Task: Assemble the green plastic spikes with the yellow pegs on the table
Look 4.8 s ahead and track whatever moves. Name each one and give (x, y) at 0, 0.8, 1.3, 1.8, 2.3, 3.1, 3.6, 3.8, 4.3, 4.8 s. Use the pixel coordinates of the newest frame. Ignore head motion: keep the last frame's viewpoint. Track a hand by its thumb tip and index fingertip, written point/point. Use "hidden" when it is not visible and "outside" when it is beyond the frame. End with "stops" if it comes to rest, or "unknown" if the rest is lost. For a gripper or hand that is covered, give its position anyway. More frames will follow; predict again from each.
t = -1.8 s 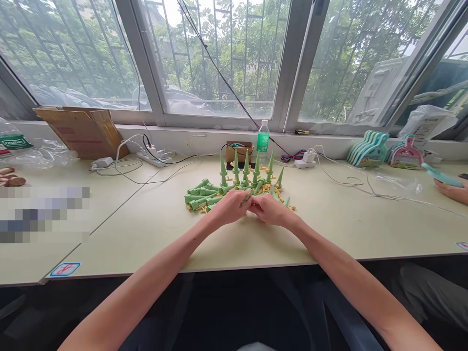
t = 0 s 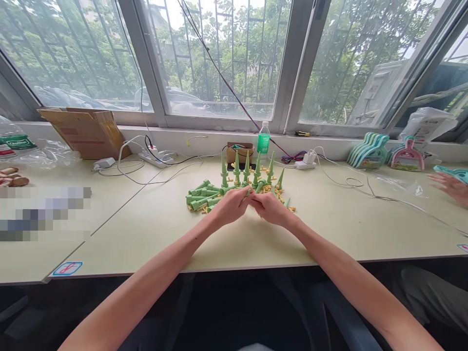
small yellow peg: hidden (251, 193) (250, 195) (250, 195) (253, 195) stops
right hand: (251, 200)/(253, 210) (253, 196)/(258, 205) (251, 196)/(251, 201) (251, 198)/(249, 200) (251, 199)/(250, 201) (250, 204)/(248, 202) (250, 207)/(254, 210) (252, 206)/(254, 208) stops

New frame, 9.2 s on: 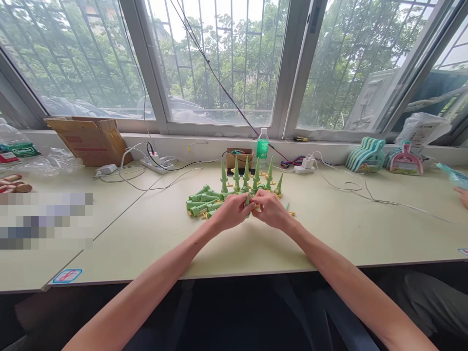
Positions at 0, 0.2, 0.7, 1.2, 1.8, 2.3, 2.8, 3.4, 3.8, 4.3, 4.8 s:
right hand: (255, 210)/(251, 211) (254, 210)/(252, 212) (254, 212)/(254, 214) (254, 212)/(255, 215) (255, 218)/(257, 219) (254, 215)/(259, 219) (252, 209)/(256, 211) (253, 204)/(254, 213) (253, 201)/(259, 209) stops

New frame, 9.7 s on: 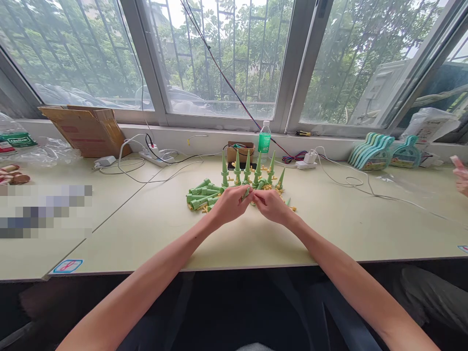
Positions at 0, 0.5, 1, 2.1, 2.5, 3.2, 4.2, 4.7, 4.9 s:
left hand: (252, 194)/(250, 200) (254, 196)/(251, 202) (253, 197)/(250, 203) (253, 200)/(245, 207) (254, 202)/(245, 209) (254, 197)/(252, 203) (250, 191)/(249, 197) stops
right hand: (253, 196)/(258, 206) (254, 199)/(259, 209) (254, 199)/(259, 210) (254, 203)/(259, 212) (256, 207)/(262, 214) (254, 199)/(257, 208) stops

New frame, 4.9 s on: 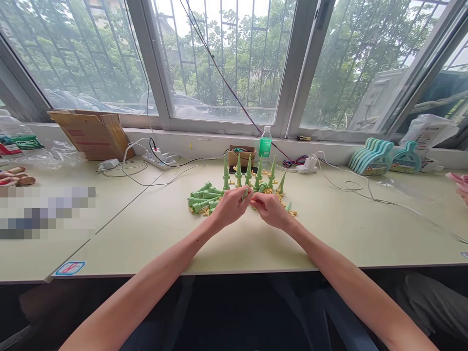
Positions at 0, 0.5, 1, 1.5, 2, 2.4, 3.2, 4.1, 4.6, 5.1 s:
left hand: (251, 193)/(249, 200) (252, 193)/(248, 201) (251, 194)/(248, 201) (250, 194)/(248, 201) (251, 195)/(249, 203) (254, 200)/(251, 207) (255, 202)/(252, 209) (252, 196)/(250, 203) (252, 195)/(251, 201) (250, 192)/(248, 199)
right hand: (252, 202)/(258, 209) (254, 202)/(260, 211) (253, 200)/(260, 209) (252, 201)/(257, 208) (252, 203)/(257, 210) (251, 214)/(258, 217) (251, 212)/(258, 219) (253, 202)/(255, 212) (253, 201)/(256, 209) (250, 204)/(250, 204)

